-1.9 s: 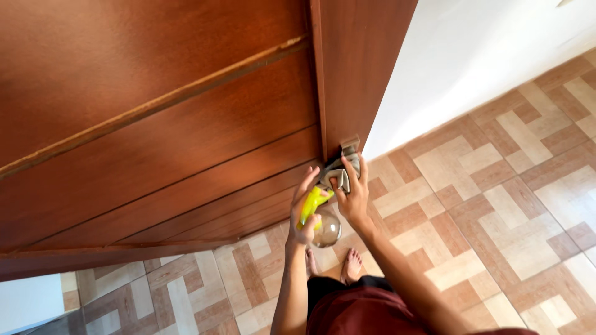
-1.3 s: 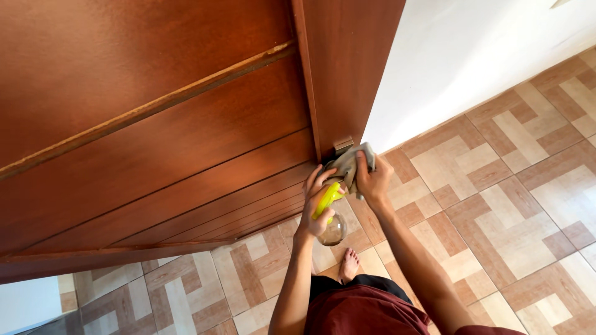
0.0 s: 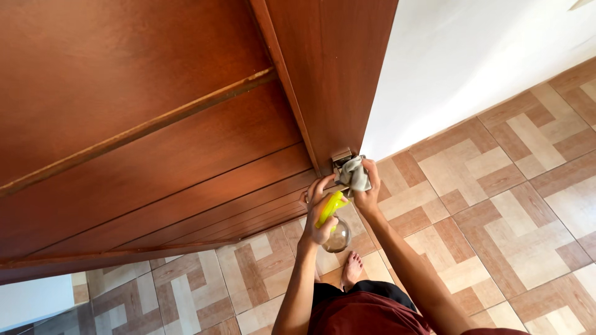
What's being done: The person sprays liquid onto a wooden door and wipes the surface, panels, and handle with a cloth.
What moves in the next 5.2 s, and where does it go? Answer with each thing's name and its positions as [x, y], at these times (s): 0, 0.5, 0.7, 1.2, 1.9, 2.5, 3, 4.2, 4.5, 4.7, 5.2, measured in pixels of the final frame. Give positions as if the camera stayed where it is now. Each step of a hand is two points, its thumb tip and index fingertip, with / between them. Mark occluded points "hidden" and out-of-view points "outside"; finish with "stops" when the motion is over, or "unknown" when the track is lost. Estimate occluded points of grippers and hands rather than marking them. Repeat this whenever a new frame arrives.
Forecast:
clear spray bottle with yellow trigger: [333, 222] [325, 229] [301, 259] outside outside outside outside outside outside outside outside
grey-beige cloth: [353, 173] [362, 190] [323, 212] [211, 286] outside outside outside outside outside outside outside
left hand: [336, 222]/[344, 202] [326, 231]/[335, 209] [298, 254]/[309, 232] outside/[199, 325] outside outside outside outside outside outside outside
right hand: [357, 173]/[358, 162] [372, 189]/[371, 186] [328, 207]/[327, 210] [216, 277]/[221, 269] outside outside outside outside outside outside outside

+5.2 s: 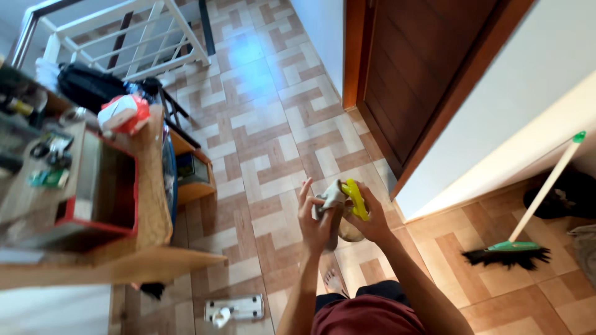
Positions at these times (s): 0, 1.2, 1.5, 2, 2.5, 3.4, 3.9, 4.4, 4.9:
clear spray bottle with yellow trigger: [353, 211] [355, 60] [349, 30] outside outside outside outside outside outside
grey-beige cloth: [330, 205] [332, 81] [328, 49] [325, 3] outside outside outside outside outside
brown wooden panel door with lever handle: [419, 74] [419, 74] [419, 74] [419, 74] [461, 41] [465, 55] [476, 57] [519, 46] [554, 61]
left hand: [332, 206]/[323, 203] [314, 59]/[316, 64] [325, 39]/[324, 40] outside outside outside outside outside outside
right hand: [344, 214]/[351, 183] [348, 63]/[351, 43] [350, 33]/[346, 14] outside outside outside outside outside outside

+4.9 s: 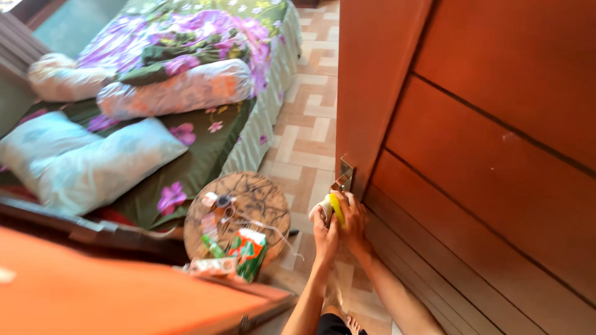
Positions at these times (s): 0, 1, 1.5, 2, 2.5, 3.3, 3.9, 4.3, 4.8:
clear spray bottle with yellow trigger: [338, 216] [430, 138] [473, 120] [476, 122] [446, 117] [383, 83] [388, 96] [370, 139] [342, 183]
grey-beige cloth: [322, 209] [410, 123] [452, 116] [483, 82] [474, 90] [407, 105] [401, 97] [385, 115] [370, 182]
brown wooden panel door with lever handle: [470, 181] [553, 179] outside outside [589, 218] [502, 174] [419, 214] [395, 261] [408, 329]
left hand: [334, 215]/[326, 203] [411, 127]/[410, 118] [453, 109]/[453, 99] [485, 71]/[491, 67] [477, 92]/[502, 84] [419, 105]/[430, 111] [413, 99]/[427, 102] [391, 117]/[421, 117] [368, 177]/[393, 185]
right hand: [333, 211]/[335, 190] [430, 133]/[441, 120] [474, 114]/[489, 103] [476, 114]/[487, 108] [445, 111]/[460, 108] [387, 78]/[399, 79] [398, 94]/[406, 98] [386, 142]/[391, 150] [353, 185]/[356, 197]

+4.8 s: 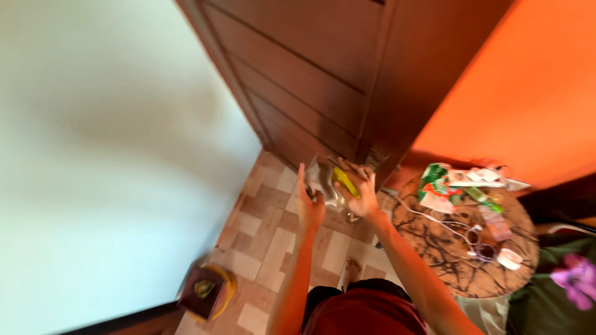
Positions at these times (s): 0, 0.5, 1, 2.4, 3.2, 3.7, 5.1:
clear spray bottle with yellow trigger: [347, 191] [377, 150] [386, 121] [402, 126] [418, 128] [417, 132] [428, 124]
grey-beige cloth: [320, 181] [347, 123] [365, 93] [380, 100] [413, 95] [418, 90] [425, 96]
brown wooden panel door with lever handle: [321, 79] [324, 49] [327, 11] [329, 20] stops
left hand: [320, 194]/[302, 165] [346, 143]/[360, 121] [358, 103]/[367, 76] [378, 94]/[372, 82] [411, 96]/[420, 82] [411, 98]/[423, 87] [426, 107]/[429, 94]
right hand: [336, 186]/[336, 171] [369, 146]/[369, 131] [382, 113]/[383, 103] [406, 121]/[411, 105] [418, 128]/[424, 109] [417, 128]/[421, 113] [430, 119]/[435, 103]

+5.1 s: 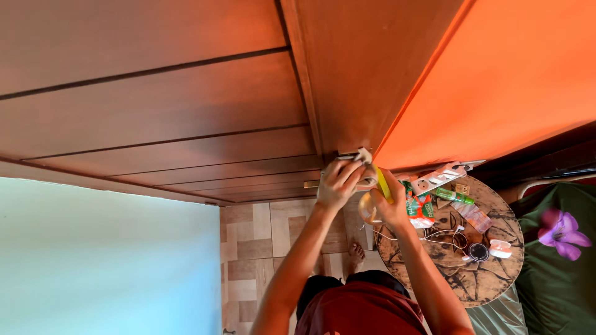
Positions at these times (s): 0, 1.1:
grey-beige cloth: [359, 167] [341, 171]
left hand: [365, 177]/[363, 166] [339, 173]/[340, 165]

